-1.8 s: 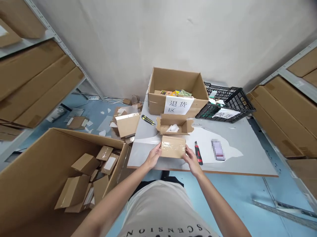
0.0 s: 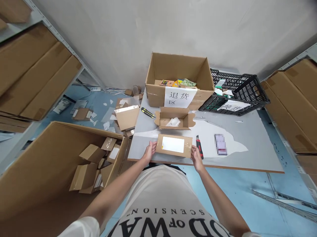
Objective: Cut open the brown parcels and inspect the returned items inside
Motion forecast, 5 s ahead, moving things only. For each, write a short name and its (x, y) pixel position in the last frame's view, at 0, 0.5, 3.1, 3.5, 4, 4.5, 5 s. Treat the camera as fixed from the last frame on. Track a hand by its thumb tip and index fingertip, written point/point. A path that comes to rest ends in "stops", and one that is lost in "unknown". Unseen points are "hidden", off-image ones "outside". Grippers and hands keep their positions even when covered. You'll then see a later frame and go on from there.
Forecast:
left hand: (150, 141)/(158, 142) (153, 139)/(160, 140) (159, 154)/(159, 139) (162, 151)/(160, 142) (162, 146)/(161, 138) stops
right hand: (195, 152)/(191, 145) (195, 145)/(187, 143) (190, 158)/(193, 145) (185, 153)/(186, 145) (191, 148)/(189, 142) (191, 141)/(188, 144) (191, 143)/(189, 142)

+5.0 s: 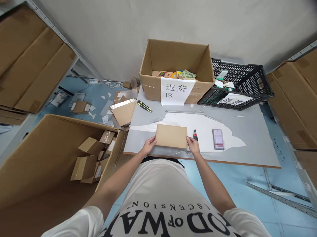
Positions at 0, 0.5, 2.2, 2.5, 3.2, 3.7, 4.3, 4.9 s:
left hand: (157, 140)/(158, 135) (159, 148)/(158, 139) (155, 136)/(155, 132) (158, 146)/(157, 137) (159, 136)/(159, 134) (159, 139)/(159, 136) (156, 149)/(156, 141) (158, 138)/(158, 133)
right hand: (187, 138)/(186, 137) (183, 150)/(185, 141) (191, 140)/(189, 137) (184, 150)/(186, 139) (188, 138)/(187, 138) (186, 138)/(185, 140) (186, 151)/(187, 142) (187, 141)/(185, 137)

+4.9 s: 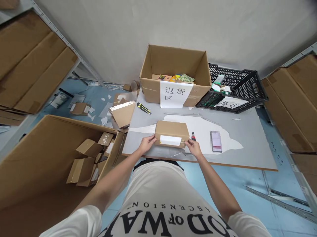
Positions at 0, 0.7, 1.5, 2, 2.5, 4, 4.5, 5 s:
red and black utility knife: (193, 137) (193, 137) (196, 142) (193, 138) (175, 124) (153, 121) (156, 124) (178, 129)
left hand: (157, 140)/(156, 135) (158, 137)/(157, 133) (158, 134)/(156, 132) (159, 145)/(161, 136) (160, 149)/(164, 138) (159, 145)/(164, 137) (159, 146)/(164, 137) (157, 142)/(164, 138)
right hand: (185, 142)/(183, 139) (185, 136)/(183, 139) (193, 136)/(192, 136) (191, 147)/(196, 142) (185, 136)/(182, 126) (174, 132)/(165, 129) (178, 132)/(169, 130) (198, 137)/(186, 133)

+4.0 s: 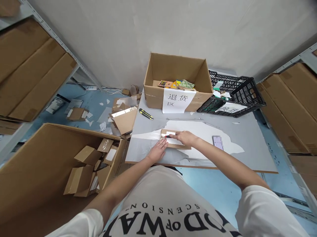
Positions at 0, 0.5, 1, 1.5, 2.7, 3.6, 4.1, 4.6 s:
red and black utility knife: (172, 136) (175, 139) (192, 140) (208, 144) (201, 149) (202, 158) (207, 161) (199, 157)
left hand: (164, 152)/(169, 144) (164, 152)/(169, 144) (162, 149)/(169, 144) (161, 148)/(169, 142) (169, 148)/(169, 130) stops
right hand: (179, 138)/(170, 135) (184, 139)/(174, 136) (203, 143)/(191, 139) (220, 153)/(211, 146) (202, 152)/(201, 146) (204, 165)/(202, 157) (206, 164)/(208, 158) (196, 153)/(194, 150)

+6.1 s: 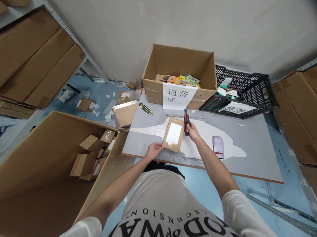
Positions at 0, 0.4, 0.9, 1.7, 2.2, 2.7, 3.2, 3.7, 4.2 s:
brown parcel with white label: (173, 134) (173, 134) (174, 134) (179, 134) (180, 135) (182, 135) stops
red and black utility knife: (187, 122) (189, 148) (180, 150) (200, 136) (207, 128) (213, 139) (210, 147) (208, 154) (215, 156)
left hand: (164, 148)/(162, 147) (164, 123)/(166, 123) (170, 112)/(174, 117) (159, 125)/(163, 127) (163, 141)/(163, 140) (175, 144)/(171, 126) (177, 146)/(177, 126) stops
right hand: (186, 124)/(187, 123) (191, 151)/(191, 148) (184, 156)/(183, 154) (200, 139)/(200, 138) (199, 129)/(198, 129) (206, 140)/(204, 138) (205, 148)/(202, 145) (204, 155)/(200, 151) (214, 158)/(211, 153)

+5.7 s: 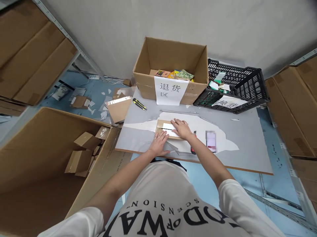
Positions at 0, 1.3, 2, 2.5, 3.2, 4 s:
left hand: (169, 153)/(169, 135) (168, 154)/(169, 136) (155, 137)/(161, 121) (156, 135)/(162, 122) (165, 134)/(168, 133) (166, 137)/(163, 123)
right hand: (172, 130)/(172, 121) (174, 116)/(177, 114) (171, 137)/(171, 128) (171, 143)/(166, 138) (177, 136)/(172, 132) (176, 139)/(184, 127)

